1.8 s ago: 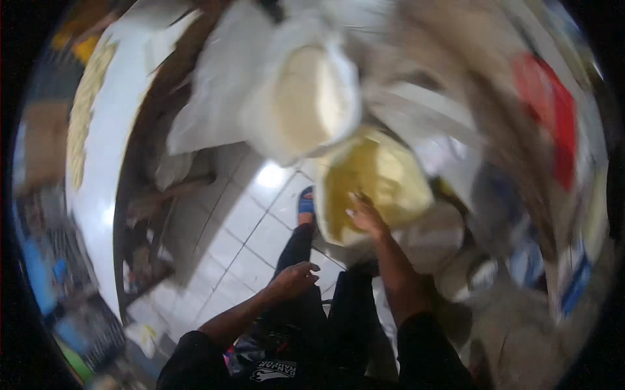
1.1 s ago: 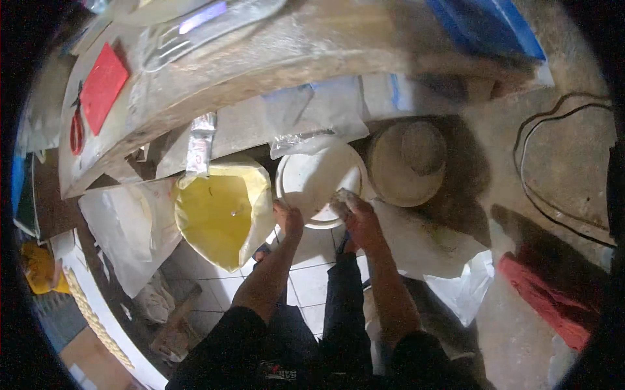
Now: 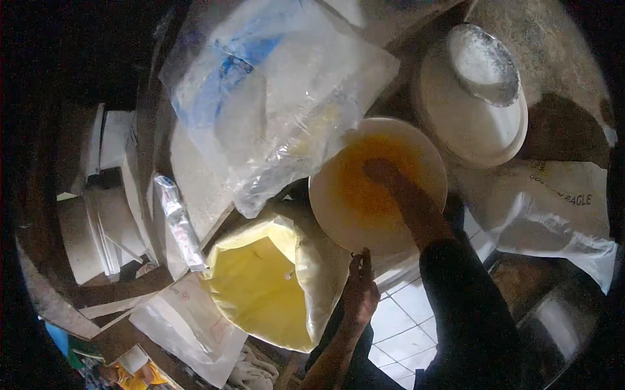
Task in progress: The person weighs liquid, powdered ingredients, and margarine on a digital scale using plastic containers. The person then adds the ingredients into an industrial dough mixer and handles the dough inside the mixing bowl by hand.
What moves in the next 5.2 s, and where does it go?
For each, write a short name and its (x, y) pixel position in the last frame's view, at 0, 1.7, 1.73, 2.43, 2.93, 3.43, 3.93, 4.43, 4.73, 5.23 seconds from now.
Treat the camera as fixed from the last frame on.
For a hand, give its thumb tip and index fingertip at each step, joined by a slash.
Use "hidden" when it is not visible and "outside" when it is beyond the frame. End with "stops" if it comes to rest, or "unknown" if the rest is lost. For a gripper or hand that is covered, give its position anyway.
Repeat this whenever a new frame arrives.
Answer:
white round bucket lid: (393, 268) outside outside outside outside outside outside outside outside outside
left hand: (367, 278)/(364, 251) outside/(291, 376) outside/(278, 382) outside outside outside outside outside outside/(304, 381) outside/(291, 383)

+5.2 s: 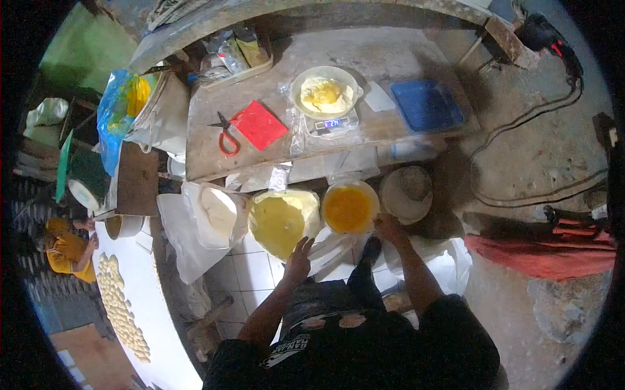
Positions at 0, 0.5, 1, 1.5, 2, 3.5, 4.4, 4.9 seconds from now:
white round bucket lid: (330, 253) (326, 247) (319, 248) (331, 249) (342, 214) (357, 202) stops
translucent plastic bowl: (325, 93) (325, 93) (325, 93) (325, 93) (325, 93) (324, 78) (357, 383) (349, 378)
left hand: (305, 260)/(312, 240) (299, 259)/(302, 239) (291, 257)/(296, 238) (300, 258)/(310, 240) (330, 213)/(328, 200) (303, 93)/(305, 85) (355, 380)/(359, 378) (364, 376)/(366, 376)
right hand: (375, 222)/(377, 221) (329, 91)/(324, 87) (363, 69)/(361, 59) (366, 233)/(371, 229) (394, 266)/(392, 263) (359, 327)/(360, 324) outside/(307, 389) (261, 364)/(261, 360)

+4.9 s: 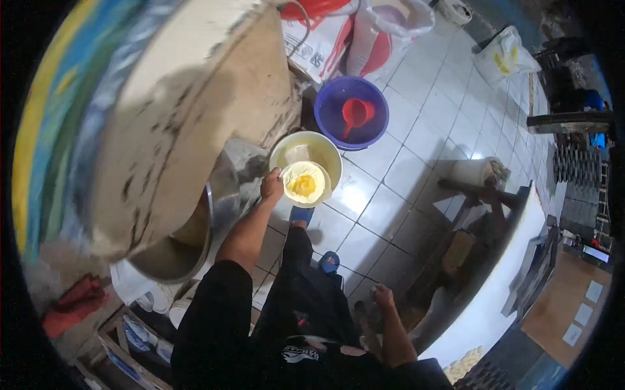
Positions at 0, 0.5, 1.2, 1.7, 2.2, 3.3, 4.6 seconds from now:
translucent plastic bowl: (305, 183) (299, 190) (294, 172) (324, 205) (226, 340) outside (133, 382)
blue plastic tray: (125, 366) (125, 366) (125, 366) (125, 366) (125, 366) (125, 366) outside
left hand: (279, 179)/(280, 171) (281, 186)/(281, 185) (279, 165)/(276, 167) (297, 219)/(295, 206) (229, 352)/(222, 342) outside outside
right hand: (375, 288)/(373, 286) (345, 286)/(345, 287) (356, 275)/(356, 274) (375, 271)/(374, 264) (376, 273)/(374, 274) (163, 288)/(163, 282) (137, 326)/(136, 329)

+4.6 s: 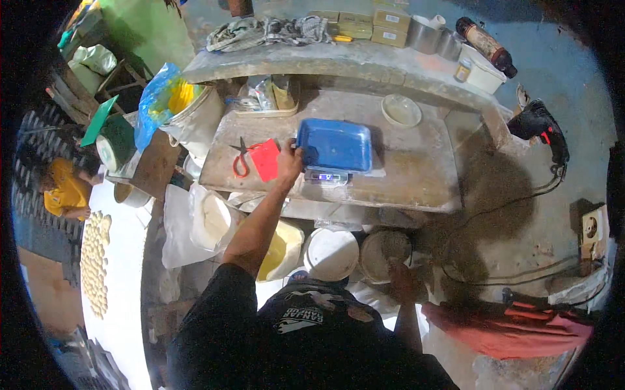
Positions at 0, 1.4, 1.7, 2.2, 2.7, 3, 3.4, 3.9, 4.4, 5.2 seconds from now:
left hand: (301, 150)/(298, 142) (313, 202)/(316, 186) (316, 203)/(320, 188) (290, 293)/(295, 287) (297, 300)/(300, 298) (332, 352)/(340, 349) outside outside outside outside
right hand: (391, 273)/(394, 260) (369, 285)/(374, 277) (356, 303)/(360, 296) (346, 335)/(351, 328) (335, 380)/(345, 376) outside unknown

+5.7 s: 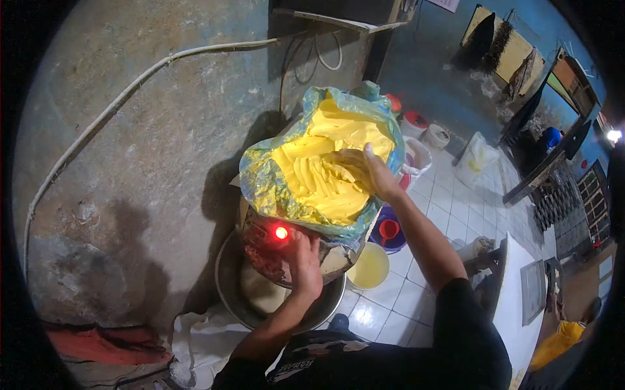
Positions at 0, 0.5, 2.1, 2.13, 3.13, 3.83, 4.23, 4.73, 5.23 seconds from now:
large lump of yellow margarine: hidden hidden (342, 189) (343, 189) (341, 208) (336, 210) (364, 211) (392, 212) (424, 210)
left hand: (294, 236)/(296, 220) (298, 233)/(300, 216) (283, 230)/(304, 218) (284, 229)/(307, 219) (290, 226)/(313, 211) (300, 219)/(324, 206) (305, 198)/(332, 190) (294, 222)/(326, 203) (287, 330)/(295, 304)
right hand: (371, 145)/(344, 153) (333, 151)/(323, 166) (355, 161)/(348, 160) (354, 159)/(343, 163) (358, 171)/(360, 148) (353, 203)/(352, 191) (392, 208)/(377, 198) (406, 212)/(388, 203) (434, 214)/(418, 208)

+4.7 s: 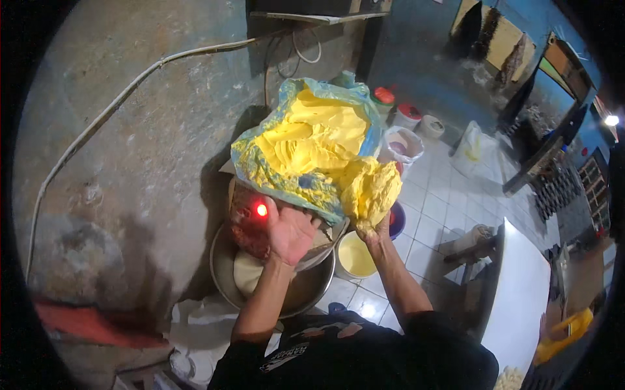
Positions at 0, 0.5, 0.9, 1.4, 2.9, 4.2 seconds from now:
large lump of yellow margarine: (370, 191) (398, 186) (271, 278) outside hidden hidden
left hand: (270, 198)/(300, 180) (267, 305)/(277, 281) outside/(238, 387) outside outside outside
right hand: (384, 191)/(366, 183) (413, 192)/(397, 187) (273, 281)/(255, 290) outside unknown

